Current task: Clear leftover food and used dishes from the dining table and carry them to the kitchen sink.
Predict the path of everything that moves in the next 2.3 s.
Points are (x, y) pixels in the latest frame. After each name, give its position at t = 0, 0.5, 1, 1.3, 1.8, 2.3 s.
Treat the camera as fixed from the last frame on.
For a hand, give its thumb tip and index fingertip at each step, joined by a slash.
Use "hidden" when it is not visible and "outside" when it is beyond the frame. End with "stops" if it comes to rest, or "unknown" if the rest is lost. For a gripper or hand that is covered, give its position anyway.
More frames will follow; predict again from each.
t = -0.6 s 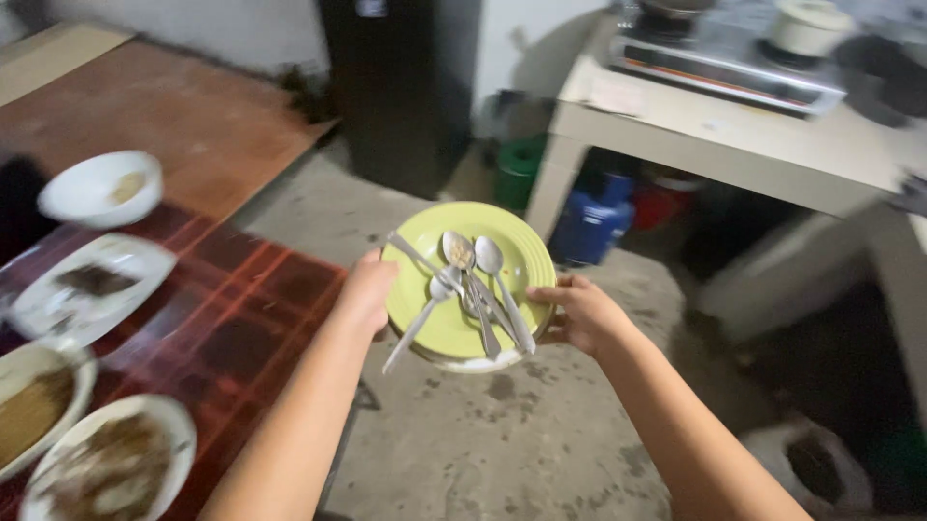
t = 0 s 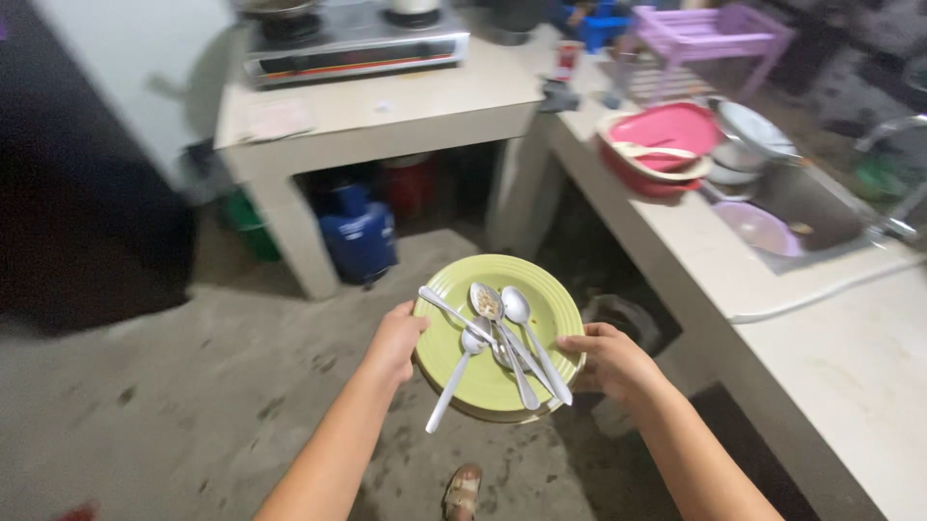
stack of plates with green plate and cutlery on top: (497, 336) (655, 282) (690, 257) (705, 236) (727, 199) hidden
left hand: (428, 320)/(433, 303) (590, 275)/(594, 262) (630, 257)/(624, 247) (642, 243)/(625, 234) (532, 273)/(524, 269) (333, 425)/(324, 414)
right hand: (561, 335)/(568, 332) (707, 313)/(705, 309) (724, 284)/(725, 282) (734, 264)/(745, 257) (638, 244)/(641, 233) (427, 296)/(421, 288)

